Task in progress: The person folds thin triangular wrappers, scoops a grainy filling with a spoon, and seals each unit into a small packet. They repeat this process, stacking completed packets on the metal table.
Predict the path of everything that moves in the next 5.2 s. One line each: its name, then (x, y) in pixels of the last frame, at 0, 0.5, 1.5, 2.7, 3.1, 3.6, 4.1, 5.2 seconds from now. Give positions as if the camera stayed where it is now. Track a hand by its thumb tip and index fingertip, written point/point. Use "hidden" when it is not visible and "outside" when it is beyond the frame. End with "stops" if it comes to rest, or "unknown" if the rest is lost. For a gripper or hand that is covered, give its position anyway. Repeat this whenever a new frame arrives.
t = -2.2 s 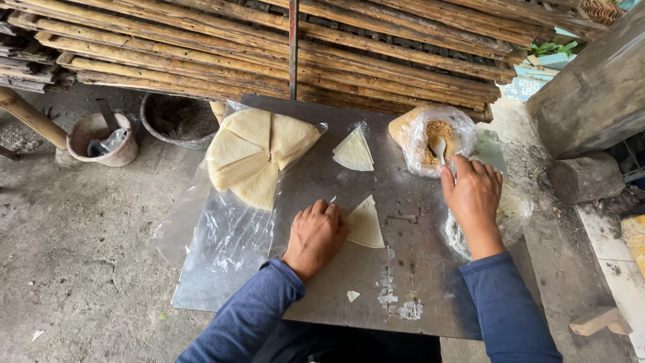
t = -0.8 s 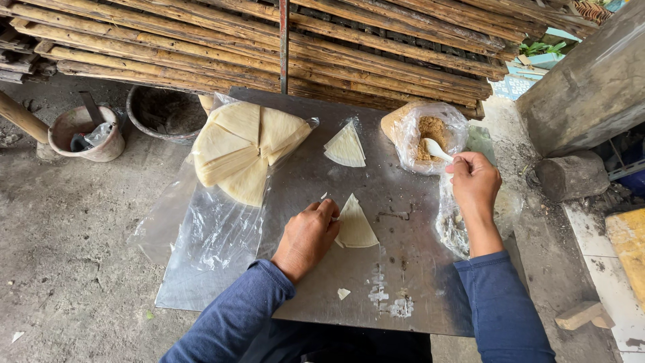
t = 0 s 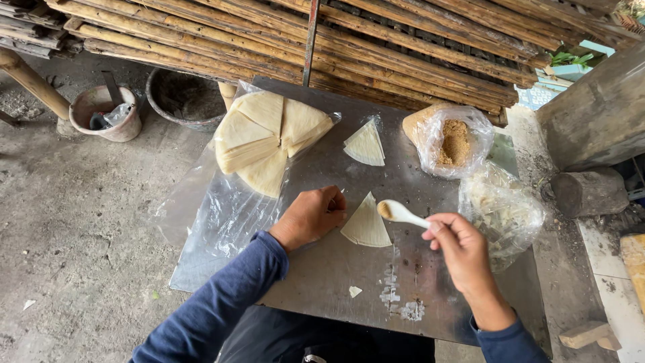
white plastic spoon: (405, 215) (384, 226) (471, 160) (454, 156) stops
thin triangular wrapper: (366, 225) (366, 225) (366, 225) (370, 218) (367, 217) (371, 212) (371, 213) (372, 206)
left hand: (343, 215)/(340, 207) (336, 224)/(341, 217) (342, 225)/(342, 217) (357, 230)/(360, 222) (361, 230)/(361, 223) (362, 242)/(365, 223) (364, 236)/(365, 221) (366, 225)/(367, 211)
right hand: (434, 225)/(428, 220) (415, 244)/(410, 235) (489, 179)/(488, 174) (387, 237)/(383, 227) (375, 238)/(378, 229) (378, 246)/(375, 232) (377, 236)/(377, 225) (376, 226)/(376, 219)

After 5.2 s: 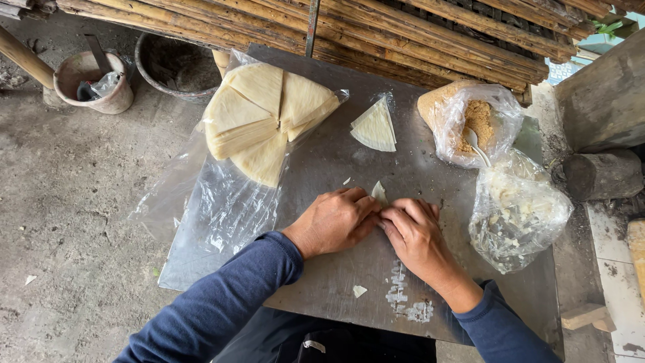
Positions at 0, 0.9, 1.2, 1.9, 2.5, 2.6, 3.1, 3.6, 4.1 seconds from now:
thin triangular wrapper: (379, 202) (376, 200) (376, 199) (376, 199) (375, 191) (375, 187) (379, 174) (378, 173) (378, 179)
left hand: (372, 223)/(374, 208) (370, 218)/(366, 206) (370, 206)/(366, 197) (373, 200)/(370, 190) (361, 196)/(364, 186) (363, 195)/(369, 182) (360, 184)/(362, 174) (362, 186)/(361, 178) (362, 187)/(362, 173)
right hand: (382, 223)/(383, 216) (379, 220)/(382, 210) (378, 212)/(379, 203) (382, 202)/(381, 193) (385, 204)/(382, 189) (382, 204)/(381, 185) (380, 191)/(382, 157) (389, 178)/(385, 163) (387, 180)/(386, 173)

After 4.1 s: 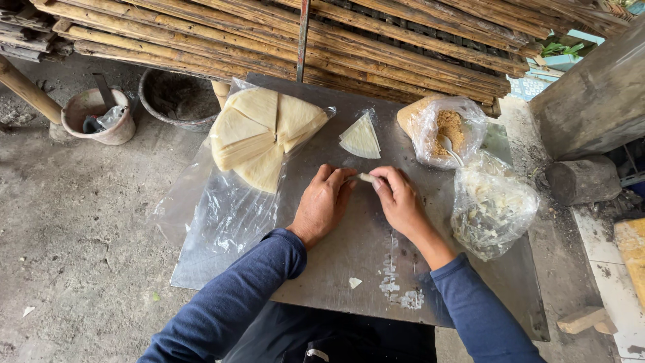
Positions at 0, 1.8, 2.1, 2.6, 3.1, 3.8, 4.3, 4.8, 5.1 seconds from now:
white plastic spoon: (451, 151) (451, 151) (451, 151) (451, 151) (451, 151) (451, 151) (458, 148) (458, 138) (465, 151)
thin triangular wrapper: (361, 139) (361, 139) (361, 139) (362, 135) (394, 106) (370, 196) (376, 203) stops
left hand: (353, 184)/(353, 172) (342, 178)/(340, 175) (341, 178)/(339, 174) (346, 180)/(344, 176) (347, 181)/(345, 177) (354, 192)/(346, 190) (357, 202)/(349, 197) (360, 202)/(351, 197) (359, 202)/(358, 191)

